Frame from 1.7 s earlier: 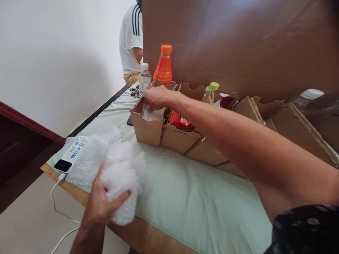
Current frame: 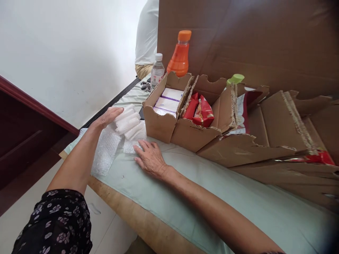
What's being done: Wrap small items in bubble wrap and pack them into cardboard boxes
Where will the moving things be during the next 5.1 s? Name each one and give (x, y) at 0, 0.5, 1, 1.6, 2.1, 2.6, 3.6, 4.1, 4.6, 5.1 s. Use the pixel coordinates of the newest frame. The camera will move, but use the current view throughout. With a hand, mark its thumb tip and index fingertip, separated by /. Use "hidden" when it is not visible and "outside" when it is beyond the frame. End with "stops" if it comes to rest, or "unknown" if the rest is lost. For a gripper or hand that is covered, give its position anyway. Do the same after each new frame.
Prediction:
cardboard box with red and pink snack packets: hidden outside outside outside outside outside outside outside (331, 222) (331, 222)
right hand: (135, 159)/(134, 149) (196, 203)/(189, 190) outside unknown

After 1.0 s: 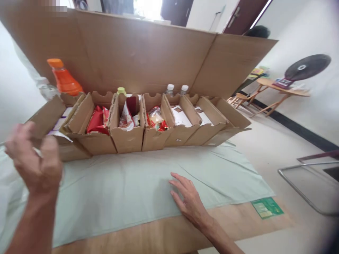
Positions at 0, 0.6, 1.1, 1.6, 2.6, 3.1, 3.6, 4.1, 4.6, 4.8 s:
cardboard box with red and pink snack packets: (229, 123) (225, 124) (232, 162) (224, 168) (215, 154) (211, 148) (189, 149) stops
long bubble wrap strip: hidden hidden hidden hidden hidden hidden hidden (34, 177) (87, 191) (110, 188)
left hand: (73, 145)/(53, 122) (159, 191)/(162, 179) (168, 200)/(174, 192) (193, 194)/(188, 169) unknown
right hand: (175, 189)/(169, 183) (239, 132)/(236, 133) (219, 151)/(216, 157) (268, 177)/(250, 163) unknown

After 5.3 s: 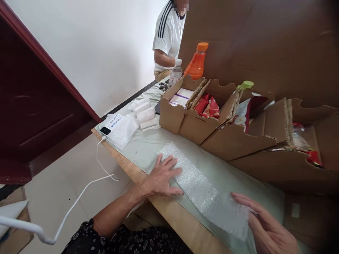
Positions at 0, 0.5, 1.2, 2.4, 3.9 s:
long bubble wrap strip: (204, 190) (167, 175) (168, 171) (136, 126) hidden
white wrapping sheet: (123, 130) (123, 130) (139, 108) hidden (135, 130)
left hand: (180, 188)/(181, 168) (159, 163)/(167, 161) (133, 108)/(134, 109) (134, 126)/(133, 118) (255, 242)/(250, 238)
right hand: (242, 207)/(233, 201) (172, 169)/(172, 173) (175, 171)/(174, 175) (154, 127)/(147, 119) outside

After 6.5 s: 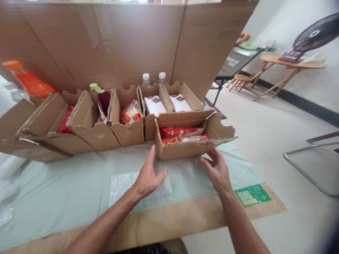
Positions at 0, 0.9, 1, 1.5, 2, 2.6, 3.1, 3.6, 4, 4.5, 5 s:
bubble wrap sheet: (139, 189) (132, 185) (136, 184) (135, 187) (148, 208) (142, 200) (136, 191) (137, 193) (136, 189) (144, 215) (216, 119)
left hand: (161, 169)/(152, 144) (130, 205)/(132, 185) (122, 207)/(125, 188) (119, 204)/(122, 188) (122, 206)/(137, 192) (137, 223)/(145, 215) (134, 215)/(130, 193) (131, 205)/(133, 204) (122, 202)/(122, 193) (140, 222)/(138, 230) (168, 158)/(175, 146)
right hand: (202, 157)/(209, 147) (142, 201)/(139, 184) (155, 201)/(151, 185) (155, 183)/(157, 183) (147, 237)/(153, 223) (159, 234)/(151, 225) (151, 208)/(145, 207) (149, 202)/(145, 193) (145, 196)/(141, 192) (142, 230)/(144, 194) (223, 121)/(233, 113)

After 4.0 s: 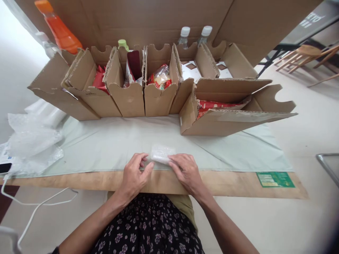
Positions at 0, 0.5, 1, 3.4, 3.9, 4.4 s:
cardboard box with red and pink snack packets: (233, 109) (233, 109) (239, 105) (328, 57) (254, 145) (279, 137)
bubble wrap sheet: (162, 155) (170, 175) (305, 80) hidden (243, 164) (243, 164)
left hand: (151, 162)/(149, 155) (167, 179)/(165, 183) (206, 129)/(219, 116) (200, 133)/(181, 61) (218, 198)/(224, 160) (251, 203)/(257, 162)
right hand: (170, 161)/(166, 158) (172, 184)/(173, 158) (320, 81)/(335, 73) unknown

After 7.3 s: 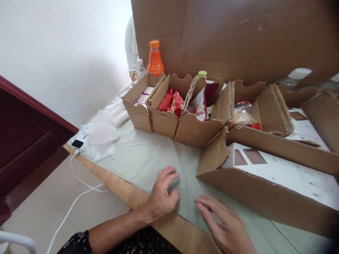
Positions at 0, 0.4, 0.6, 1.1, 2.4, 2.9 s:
bubble wrap sheet: (101, 150) (101, 150) (102, 146) (198, 204) (222, 238) (220, 237)
left hand: (174, 189)/(178, 172) (173, 196)/(180, 179) (172, 193)/(179, 177) (151, 187)/(162, 179) (192, 220)/(200, 200) (177, 206)/(177, 184)
right hand: (201, 205)/(194, 205) (109, 130)/(98, 130) (111, 131)/(113, 135) (219, 244)/(203, 235) outside/(241, 243) outside

